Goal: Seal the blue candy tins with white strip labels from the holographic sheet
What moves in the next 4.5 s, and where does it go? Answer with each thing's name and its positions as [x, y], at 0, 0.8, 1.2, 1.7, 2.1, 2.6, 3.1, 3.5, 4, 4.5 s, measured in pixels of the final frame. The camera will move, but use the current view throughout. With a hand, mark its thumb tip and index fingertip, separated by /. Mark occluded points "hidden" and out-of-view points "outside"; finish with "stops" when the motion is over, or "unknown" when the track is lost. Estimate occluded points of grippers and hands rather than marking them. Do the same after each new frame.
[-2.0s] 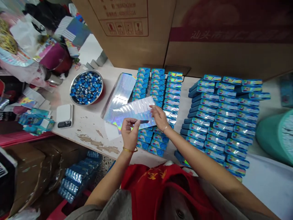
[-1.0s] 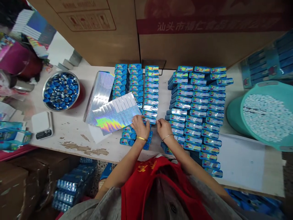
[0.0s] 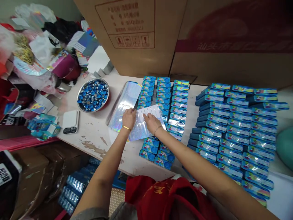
strip label: hidden [175, 158] [176, 143] [173, 141] [173, 141] hidden hidden hidden hidden hidden
strip label: hidden hidden hidden hidden hidden hidden [136, 135] [176, 163] [175, 151] [173, 149]
left hand: [136, 114]/[138, 112] [170, 153]/[166, 155] [169, 141]/[168, 142] [168, 140]/[163, 134] [165, 137]/[162, 135] [132, 115]/[134, 113] [134, 135]/[131, 136] [169, 160]/[165, 159] [169, 147]/[168, 148] [168, 146]/[161, 138]
right hand: [147, 120]/[143, 114] [182, 160]/[180, 163] [184, 145]/[182, 150] [180, 143]/[177, 143] [180, 144]/[180, 149] [141, 122]/[139, 116] [144, 123]/[142, 119] [183, 166]/[181, 168] [184, 154]/[184, 158] [181, 151]/[178, 149]

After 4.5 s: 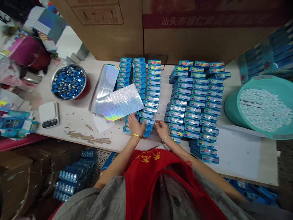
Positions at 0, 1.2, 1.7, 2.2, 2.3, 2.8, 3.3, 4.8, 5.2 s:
strip label: hidden hidden [141, 129] [148, 128] [149, 129] [147, 127] hidden hidden hidden
left hand: [144, 120]/[137, 114] [108, 108]/[109, 109] [137, 128]/[133, 130] [144, 127]/[143, 128] [144, 127]/[143, 128] [143, 126]/[136, 122] [99, 101]/[102, 97] [106, 103]/[107, 102] [99, 111]/[100, 112]
right hand: [155, 122]/[153, 122] [117, 103]/[116, 98] [146, 130]/[147, 134] [154, 131]/[155, 135] [154, 130]/[155, 134] [153, 132]/[149, 133] [115, 104]/[112, 99] [113, 104]/[111, 100] [111, 103]/[111, 99]

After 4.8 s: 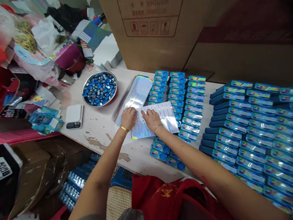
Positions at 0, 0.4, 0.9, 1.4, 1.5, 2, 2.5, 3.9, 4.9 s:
row of blue candy tins: [194, 103] [194, 103] [194, 103] [194, 103] [194, 103] [194, 103] [194, 103] [189, 103] [183, 108]
strip label: hidden [138, 125] [191, 177] [196, 179] [193, 175] [186, 166] [182, 163] hidden hidden
left hand: [137, 114]/[138, 113] [136, 127]/[135, 128] [184, 174]/[175, 171] [190, 174]/[182, 172] [186, 169]/[181, 170] [178, 161]/[176, 162] [178, 162]/[173, 153] [195, 137]/[184, 124] [208, 128]/[181, 112]
right hand: [144, 116]/[141, 111] [144, 116]/[142, 111] [201, 183]/[196, 180] [207, 183]/[200, 181] [204, 179]/[199, 179] [193, 168]/[192, 170] [183, 173]/[180, 170] [193, 130]/[192, 127] [188, 82]/[190, 73]

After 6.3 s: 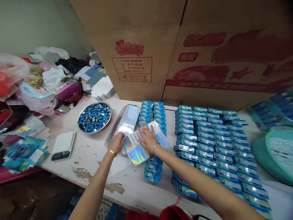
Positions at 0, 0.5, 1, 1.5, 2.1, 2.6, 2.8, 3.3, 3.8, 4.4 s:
holographic label sheet: [145, 144] [158, 148] [160, 143] [159, 145] [159, 145] [159, 145] [159, 145] [159, 145] [161, 143] [158, 139]
strip label: hidden hidden [145, 127] [153, 113] [160, 100] [159, 102] stops
left hand: [126, 137]/[125, 139] [138, 128]/[142, 128] [144, 126]/[144, 127] [149, 109]/[147, 111] [156, 99]/[156, 100] [156, 101]/[152, 96] [156, 101]/[152, 96] [146, 119]/[145, 117] [144, 124]/[145, 125] [139, 113]/[135, 115]
right hand: [138, 139]/[137, 130] [145, 126]/[145, 130] [151, 123]/[150, 125] [157, 111]/[156, 116] [165, 99]/[165, 102] [163, 102]/[164, 104] [163, 104]/[162, 106] [156, 113]/[155, 116] [147, 123]/[147, 126] [150, 117]/[147, 119]

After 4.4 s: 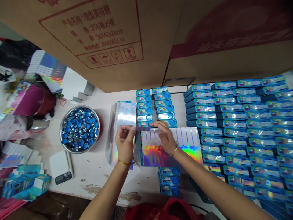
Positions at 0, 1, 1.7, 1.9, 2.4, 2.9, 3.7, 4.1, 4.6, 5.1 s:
holographic label sheet: [170, 147] [170, 147] [170, 147] [168, 149] [173, 178] outside hidden outside [166, 169] [168, 161]
strip label: [143, 129] [163, 93] [161, 95] stops
left hand: [136, 128]/[131, 132] [159, 93]/[157, 93] [148, 112]/[145, 109] [142, 145]/[140, 142] [143, 177]/[140, 164] unknown
right hand: [155, 130]/[149, 127] [170, 91]/[170, 95] [174, 115]/[175, 111] [179, 130]/[181, 133] [187, 167]/[192, 145] outside unknown

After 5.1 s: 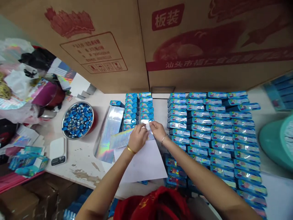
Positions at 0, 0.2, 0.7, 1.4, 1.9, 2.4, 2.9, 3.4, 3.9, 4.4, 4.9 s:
holographic label sheet: [139, 153] [138, 152] [138, 155] [129, 152] [129, 152] [129, 152] [129, 152] [129, 152] [129, 152] [129, 152] [131, 159]
strip label: hidden hidden [148, 131] [148, 113] [148, 103] [147, 104] [148, 101] [150, 108] [149, 109] stops
left hand: [147, 132]/[147, 132] [135, 128]/[134, 124] [143, 132]/[146, 121] [144, 109]/[130, 101] [143, 104]/[131, 93] [144, 104]/[130, 95] [145, 100]/[143, 102] [144, 107]/[144, 109] [144, 109]/[145, 110] [145, 109]/[136, 104] [140, 108]/[140, 106]
right hand: [149, 124]/[149, 127] [149, 125]/[150, 128] [148, 125]/[148, 128] [153, 110]/[153, 113] [153, 102]/[153, 105] [152, 104]/[154, 103] [162, 100]/[157, 103] [156, 106]/[157, 110] [155, 107]/[155, 111] [153, 108]/[155, 108] [144, 129]/[143, 127]

